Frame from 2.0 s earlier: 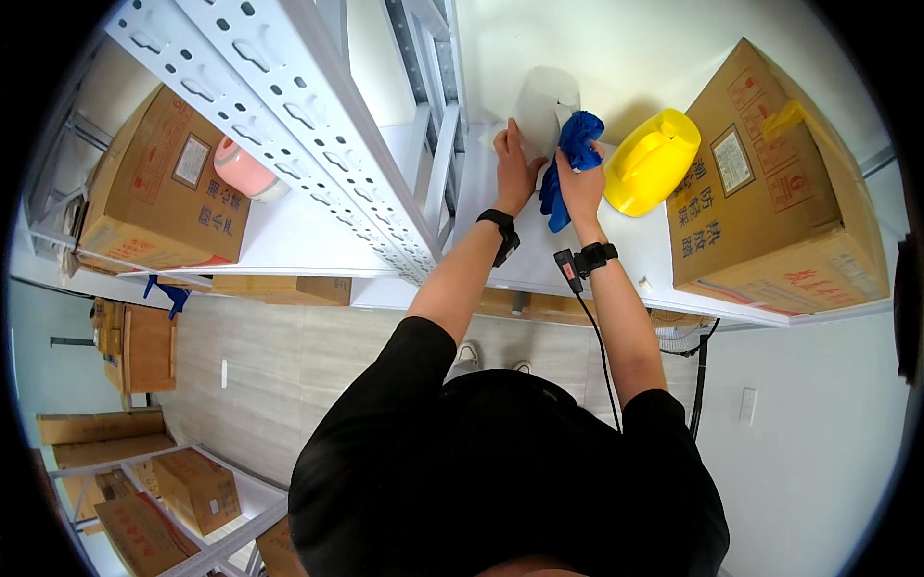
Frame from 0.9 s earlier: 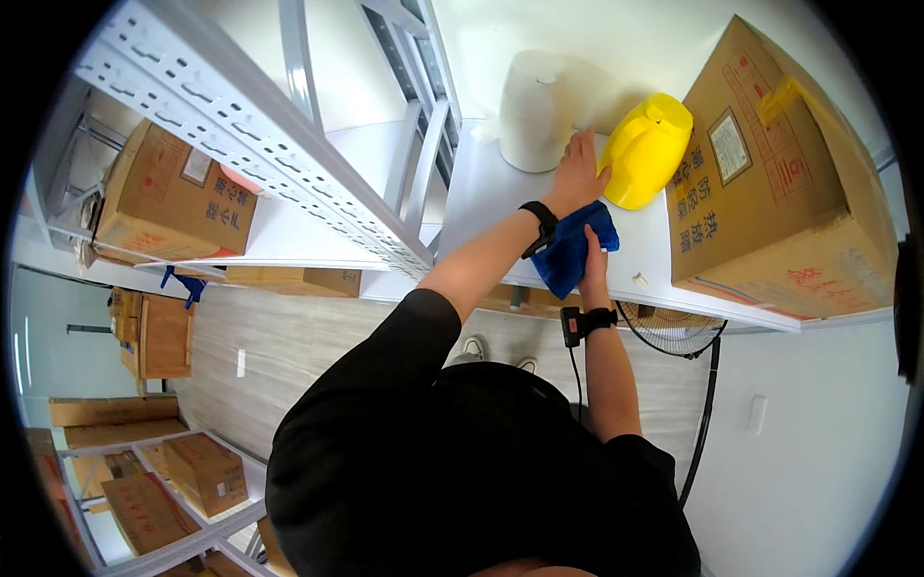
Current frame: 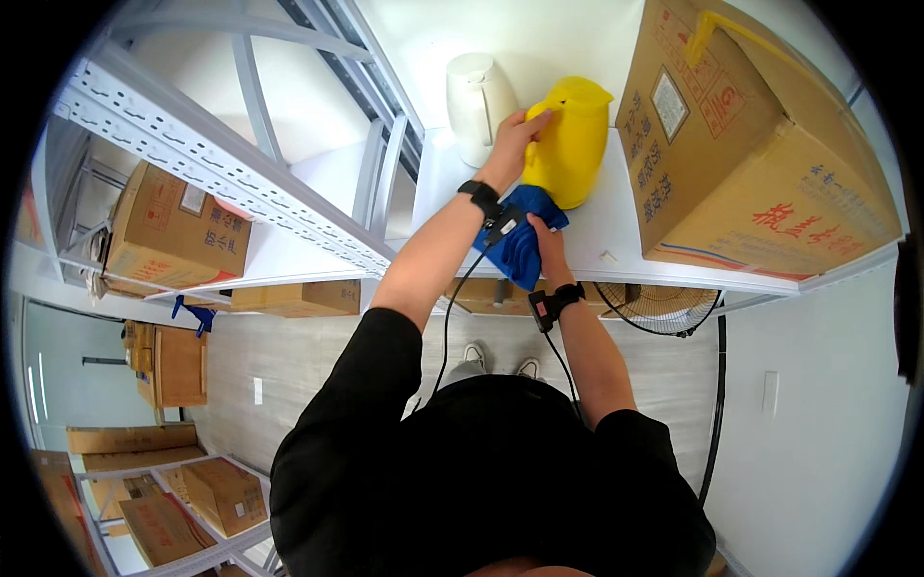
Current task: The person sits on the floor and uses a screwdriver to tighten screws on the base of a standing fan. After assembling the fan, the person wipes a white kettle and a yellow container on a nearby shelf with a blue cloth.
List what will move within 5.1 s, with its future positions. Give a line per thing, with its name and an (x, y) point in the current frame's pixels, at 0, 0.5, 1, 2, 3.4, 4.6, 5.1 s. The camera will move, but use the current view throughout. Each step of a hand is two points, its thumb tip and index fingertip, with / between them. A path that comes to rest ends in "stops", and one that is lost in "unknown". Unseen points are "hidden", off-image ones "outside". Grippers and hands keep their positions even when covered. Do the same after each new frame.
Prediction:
blue cloth: (520, 237) (618, 178) (503, 143) (533, 234) (537, 179) (556, 198) (557, 212)
yellow thermos jug: (567, 141) (527, 169) (498, 206) (505, 189) (492, 180) (500, 190) (509, 190)
left hand: (550, 113)/(549, 119) (496, 152)/(501, 153) (473, 180)/(473, 193) (481, 179)/(483, 186) (468, 161)/(478, 185) (455, 146)/(461, 168) (442, 165)/(433, 164)
right hand: (532, 216)/(536, 212) (622, 181)/(632, 167) (514, 169)/(508, 132) (513, 266)/(517, 238) (546, 163)/(557, 148) (564, 174)/(553, 165) (554, 191)/(555, 176)

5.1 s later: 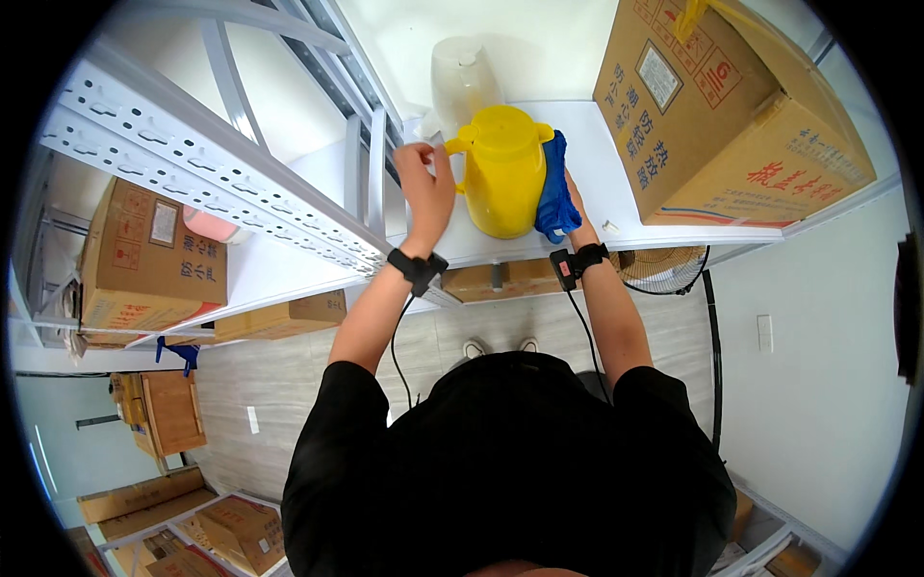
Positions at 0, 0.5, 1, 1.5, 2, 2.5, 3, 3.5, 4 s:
blue cloth: (556, 188) (544, 174) (523, 198) (536, 189) (531, 177) (533, 165) (537, 184) (529, 198) (533, 188)
yellow thermos jug: (504, 170) (493, 170) (484, 178) stops
left hand: (445, 149)/(433, 150) (493, 161)/(458, 147) (479, 153)/(453, 139) (467, 147)/(461, 129) (461, 147)/(464, 129) stops
right hand: (552, 167)/(549, 152) (550, 150)/(539, 138) (536, 175)/(541, 159) (539, 164)/(523, 156) (524, 159)/(522, 139) (518, 152)/(514, 131) (520, 165)/(516, 148) (542, 176)/(528, 169) (528, 173)/(531, 153)

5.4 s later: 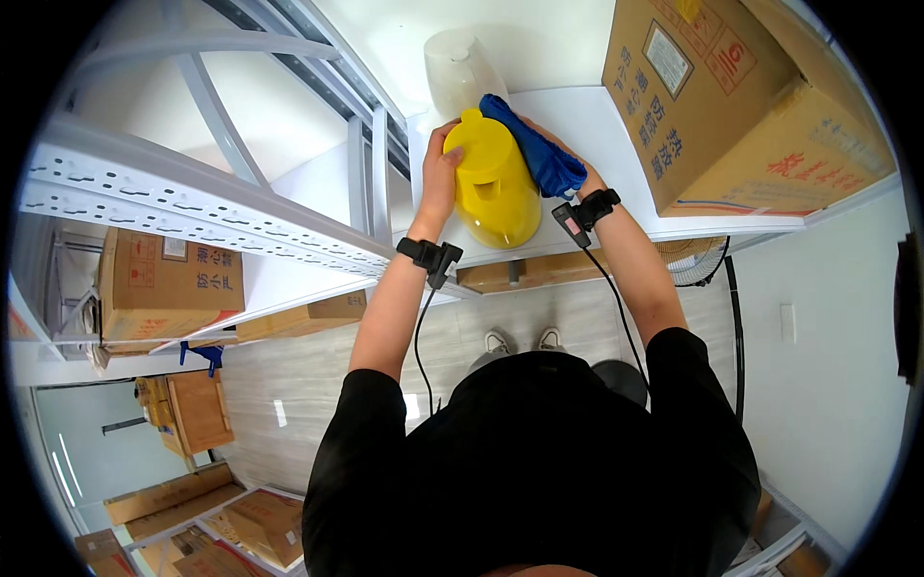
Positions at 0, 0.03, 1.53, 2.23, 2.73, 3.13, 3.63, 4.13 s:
blue cloth: (537, 150) (537, 151) (496, 168) (499, 164) (500, 161) (527, 131) (526, 101) (346, 150)
yellow thermos jug: (492, 179) (491, 180) (487, 204) (480, 210) (470, 211) (481, 186) (459, 204) (459, 204)
left hand: (458, 149)/(460, 127) (457, 149)/(460, 128) (455, 148)/(460, 130) (443, 134)/(466, 128) (441, 133)/(464, 128) (448, 130)/(469, 124) (530, 178)/(485, 118) (378, 157)/(355, 146)
right hand: (514, 140)/(503, 115) (513, 140)/(501, 115) (482, 136)/(486, 101) (472, 138)/(476, 101) (470, 133)/(475, 98) (511, 99)/(517, 82) (562, 42)/(570, 27) (521, 112)/(506, 87)

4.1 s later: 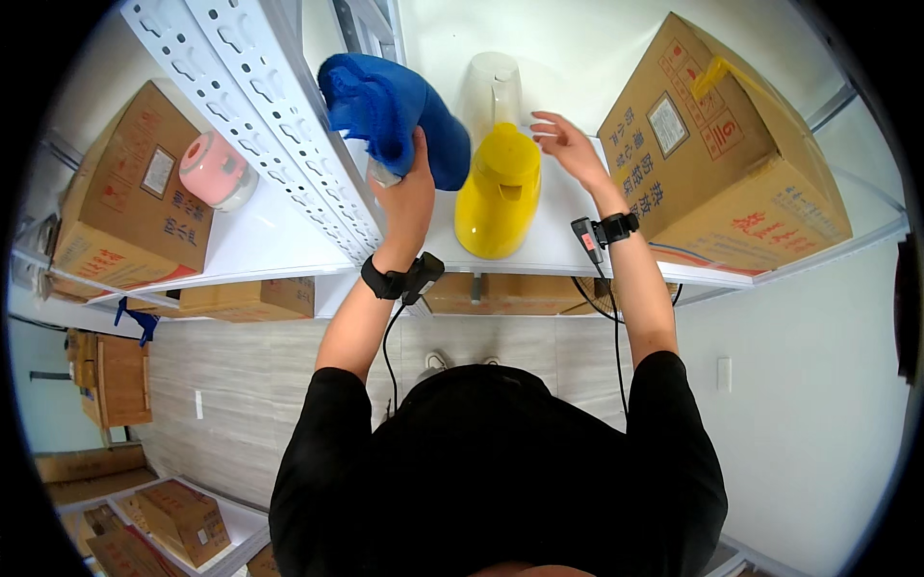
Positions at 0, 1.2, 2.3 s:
blue cloth: (397, 118) (476, 180) (493, 196)
yellow thermos jug: (498, 190) (552, 182) (583, 122)
left hand: (426, 134)/(403, 119) (484, 194)/(478, 177) (496, 204)/(494, 196)
right hand: (539, 138)/(531, 114) (591, 138)/(588, 160) (598, 131)/(612, 127)

